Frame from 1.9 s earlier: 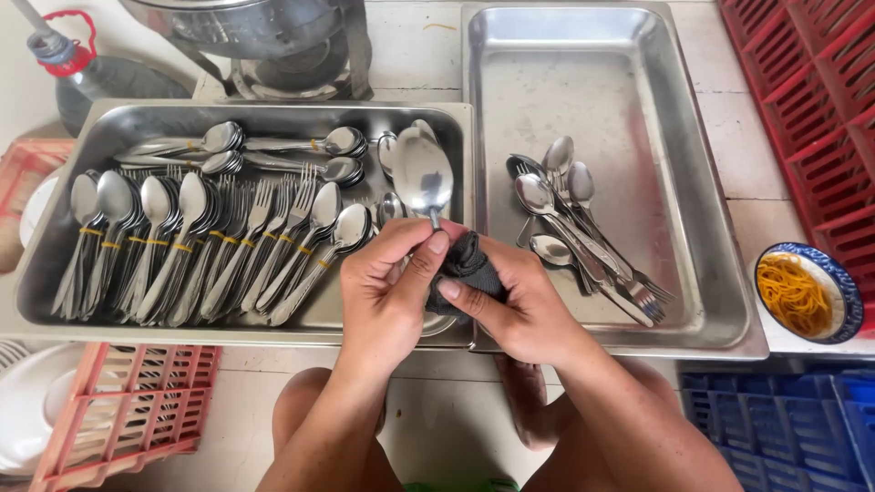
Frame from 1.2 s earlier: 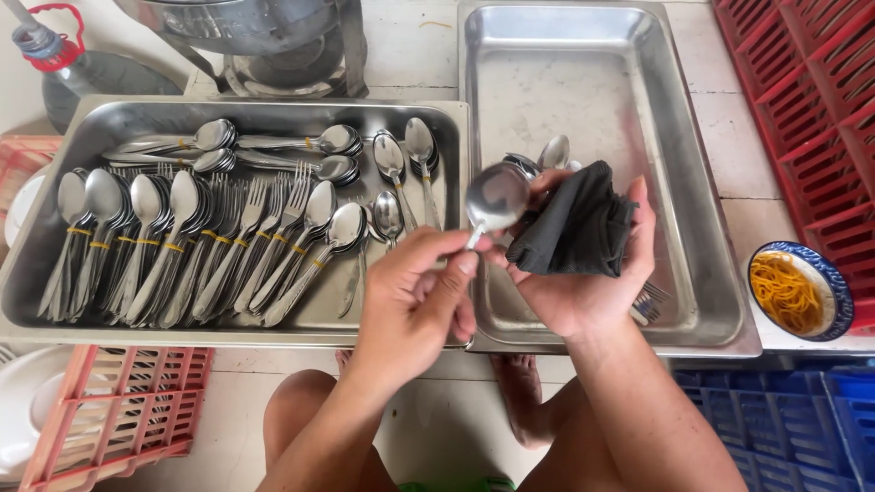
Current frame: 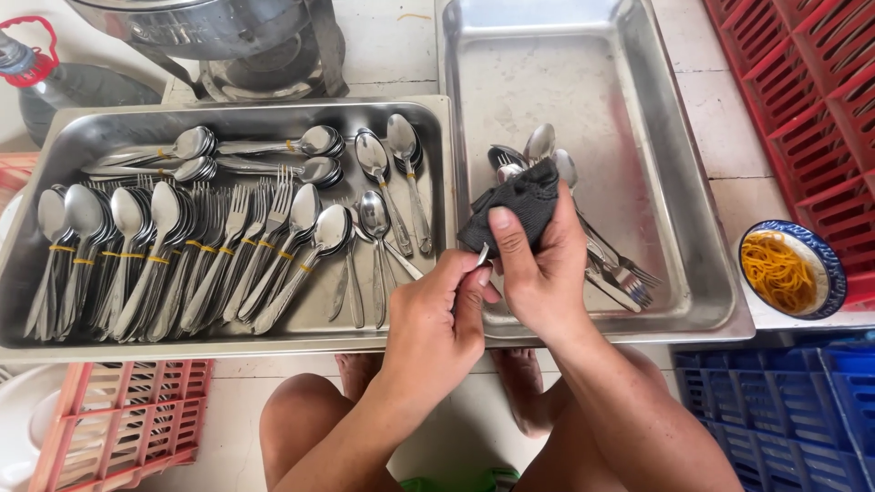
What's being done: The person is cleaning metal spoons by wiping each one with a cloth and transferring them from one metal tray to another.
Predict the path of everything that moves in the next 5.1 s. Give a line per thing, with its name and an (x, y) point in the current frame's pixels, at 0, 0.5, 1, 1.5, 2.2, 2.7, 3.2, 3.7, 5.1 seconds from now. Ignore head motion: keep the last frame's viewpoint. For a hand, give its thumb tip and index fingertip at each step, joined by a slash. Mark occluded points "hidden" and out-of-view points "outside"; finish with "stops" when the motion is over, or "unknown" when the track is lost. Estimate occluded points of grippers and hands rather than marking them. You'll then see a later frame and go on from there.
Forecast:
dark gray cloth: (517, 205) (513, 214) (513, 212) (511, 218) (511, 218) (515, 223) (522, 221) (522, 229) (511, 218)
metal spoon: (485, 250) (476, 254) (480, 257) (475, 259) (470, 259) (475, 263) (479, 264) (477, 269) (470, 259)
left hand: (479, 268)/(489, 283) (469, 268)/(479, 284) (475, 274)/(485, 291) (470, 270)/(480, 287) (471, 270)/(478, 288) (468, 269)/(478, 287) (476, 275)/(483, 291) (472, 276)/(479, 297) (462, 279)/(470, 289)
right hand: (515, 205)/(520, 201) (482, 223)/(497, 186) (489, 209)/(500, 202) (477, 221)/(494, 203) (487, 230)/(500, 206) (487, 230)/(497, 213) (484, 234)/(499, 213) (485, 246)/(498, 214) (480, 224)/(497, 220)

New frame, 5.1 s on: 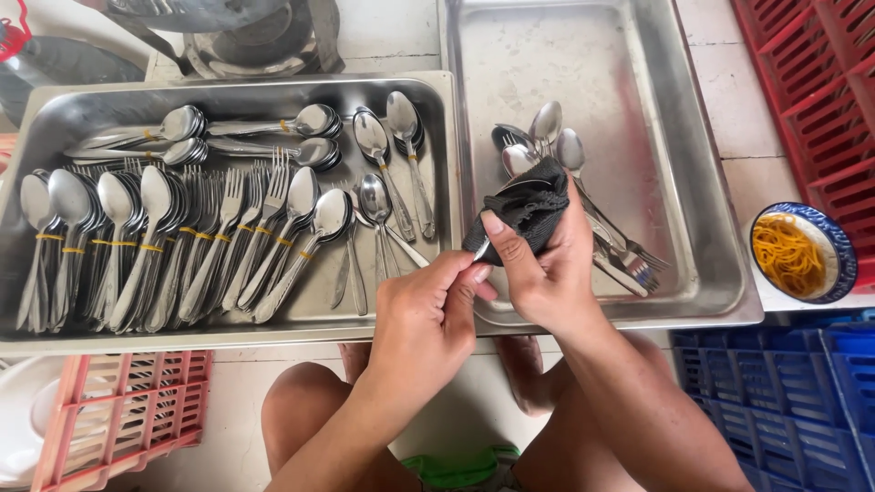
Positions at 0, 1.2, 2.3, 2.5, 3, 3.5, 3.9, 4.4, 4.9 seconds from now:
dark gray cloth: (525, 208) (530, 193) (512, 194) (512, 195) (509, 201) (512, 203) (520, 204) (524, 201) (521, 209)
metal spoon: (481, 250) (482, 245) (471, 235) (470, 234) (465, 238) (466, 240) (470, 239) (469, 238) (462, 241)
left hand: (473, 271)/(480, 281) (481, 260)/(493, 280) (467, 250)/(484, 262) (468, 250)/(483, 265) (466, 249)/(476, 270) (465, 252)/(472, 273) (470, 255)/(480, 274) (462, 254)/(472, 272) (457, 256)/(466, 276)
right hand: (492, 214)/(510, 209) (496, 197)/(513, 188) (482, 200)/(493, 176) (490, 193)/(495, 187) (485, 207)/(494, 188) (489, 206)/(499, 194) (496, 199)/(509, 188) (489, 211)/(503, 178) (495, 213)/(505, 203)

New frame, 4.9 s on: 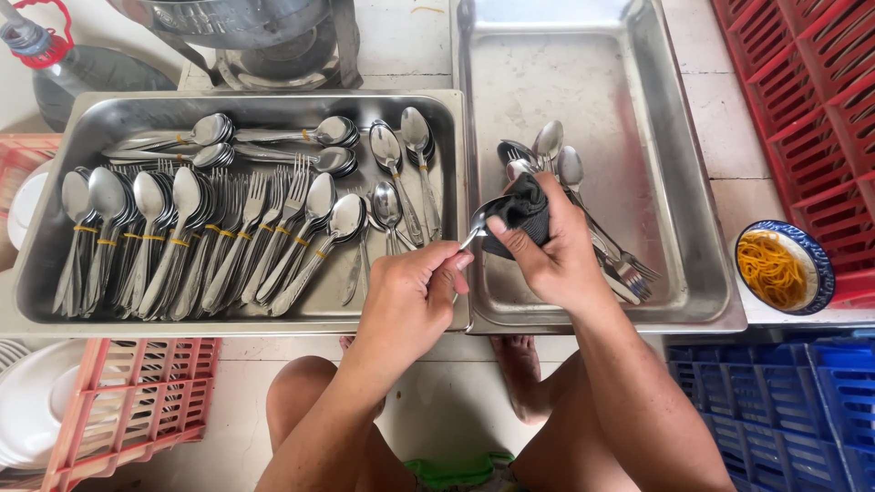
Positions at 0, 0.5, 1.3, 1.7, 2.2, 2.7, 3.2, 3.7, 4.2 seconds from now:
dark gray cloth: (521, 213) (522, 214) (472, 246) (467, 257) (517, 206) (520, 202) (488, 222) (440, 274) (556, 197)
metal spoon: (468, 241) (467, 243) (449, 255) (445, 262) (463, 231) (480, 238) (485, 199) (380, 226) (385, 221)
left hand: (462, 254)/(470, 272) (459, 258)/(467, 278) (438, 261)/(446, 267) (431, 268)/(437, 286) (450, 250)/(464, 260) (472, 261)/(474, 276) (419, 238)/(430, 238) (350, 206)/(364, 196) (384, 209)/(393, 208)
right hand: (498, 216)/(507, 207) (490, 221)/(498, 202) (490, 233)/(467, 230) (483, 250)/(464, 247) (506, 213)/(499, 192) (505, 194)/(492, 191) (465, 228)/(460, 231) (431, 282)/(429, 289) (646, 168)/(547, 182)

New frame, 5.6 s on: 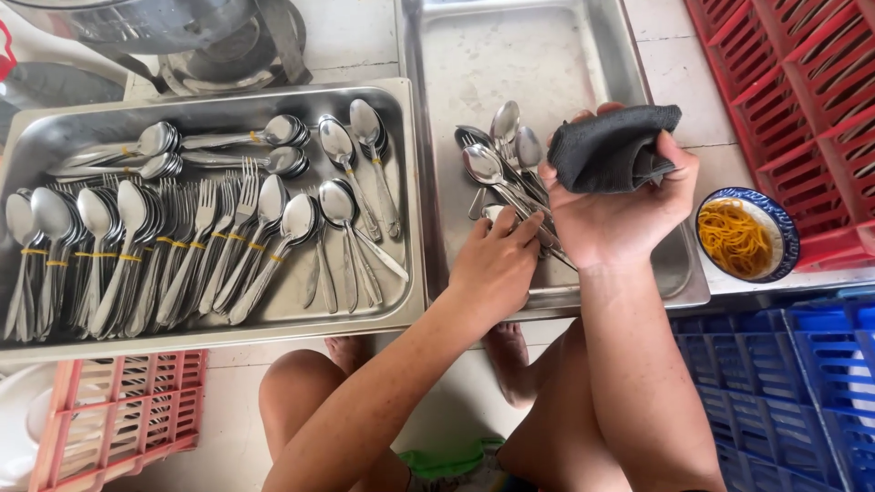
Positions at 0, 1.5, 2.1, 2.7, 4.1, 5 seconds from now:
dark gray cloth: (612, 148) (500, 160) (455, 172) (453, 197) (442, 212) (384, 230)
metal spoon: (524, 208) (447, 185) (432, 221) (420, 220) (368, 213) (286, 202)
left hand: (517, 266)/(526, 251) (455, 262)/(424, 296) (422, 261)/(426, 212) (456, 257)/(443, 239) (399, 230)/(378, 255) (367, 248)/(328, 226)
right hand: (663, 138)/(607, 110) (534, 150)/(504, 125) (497, 202)/(446, 126) (480, 185)/(414, 136) (454, 209)/(423, 155) (406, 252)/(382, 224)

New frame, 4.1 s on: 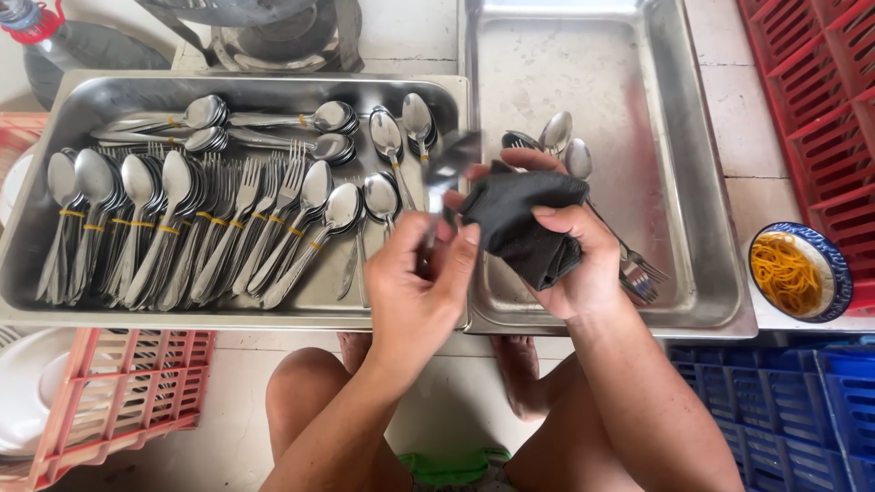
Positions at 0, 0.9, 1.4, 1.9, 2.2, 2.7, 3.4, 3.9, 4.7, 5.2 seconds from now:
dark gray cloth: (524, 219) (466, 231) (470, 241) (481, 233) (499, 222) (546, 173) (513, 190) (541, 197) (550, 196) (538, 196)
metal spoon: (436, 212) (365, 193) (398, 192) (408, 189) (421, 192) (444, 208) (486, 224) (508, 242) (510, 245) (501, 247)
left hand: (473, 233)/(448, 256) (449, 249)/(410, 222) (463, 243)/(434, 217) (461, 228)/(438, 217) (482, 254)/(447, 225) (439, 220)/(468, 246) (487, 244)/(509, 262) (506, 260)/(520, 279) (504, 267)/(510, 292) (500, 268)/(505, 294)
right hand: (541, 218)/(508, 159) (488, 257)/(457, 225) (486, 260)/(493, 253) (499, 234)/(511, 186) (501, 230)/(523, 157) (545, 170)/(573, 170) (520, 224)/(542, 138) (524, 200)/(554, 150) (534, 192)/(561, 154) (518, 206)/(554, 152)

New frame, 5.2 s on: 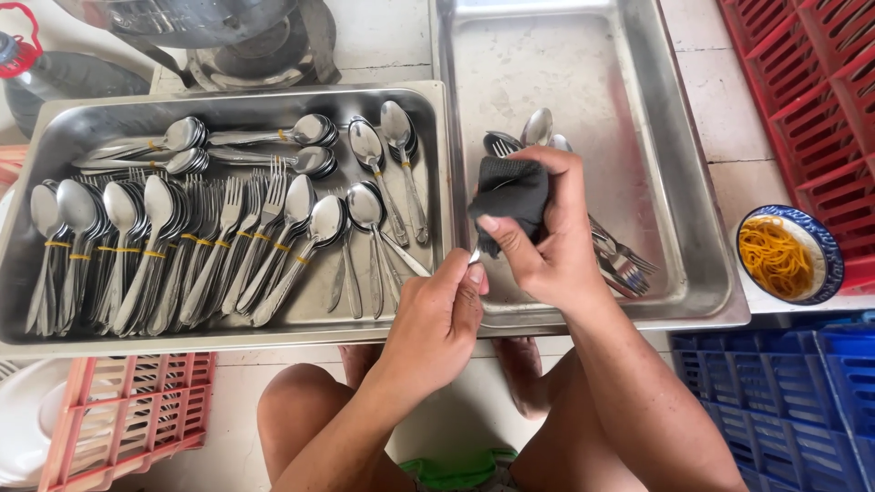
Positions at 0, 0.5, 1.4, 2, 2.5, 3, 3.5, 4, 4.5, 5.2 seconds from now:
dark gray cloth: (510, 198) (516, 202) (517, 204) (522, 203) (522, 211) (541, 172) (496, 200) (532, 198) (521, 202) (514, 191)
metal spoon: (477, 251) (473, 248) (476, 250) (480, 250) (479, 257) (455, 246) (464, 234) (485, 252) (473, 252) (477, 248)
left hand: (478, 272)/(486, 299) (473, 270)/(484, 295) (475, 273)/(486, 299) (473, 269)/(482, 293) (477, 275)/(490, 307) (452, 257)/(468, 276) (454, 244)/(473, 266) (473, 260)/(485, 288) (455, 258)/(463, 290) (450, 263)/(460, 272)
right hand: (492, 210)/(522, 154) (505, 195)/(511, 164) (504, 195)/(517, 181) (503, 189)/(521, 187) (481, 222)/(537, 174) (625, 178)/(543, 164) (491, 230)/(493, 153) (503, 196)/(516, 185) (522, 190)/(508, 193) (498, 202)/(526, 148)

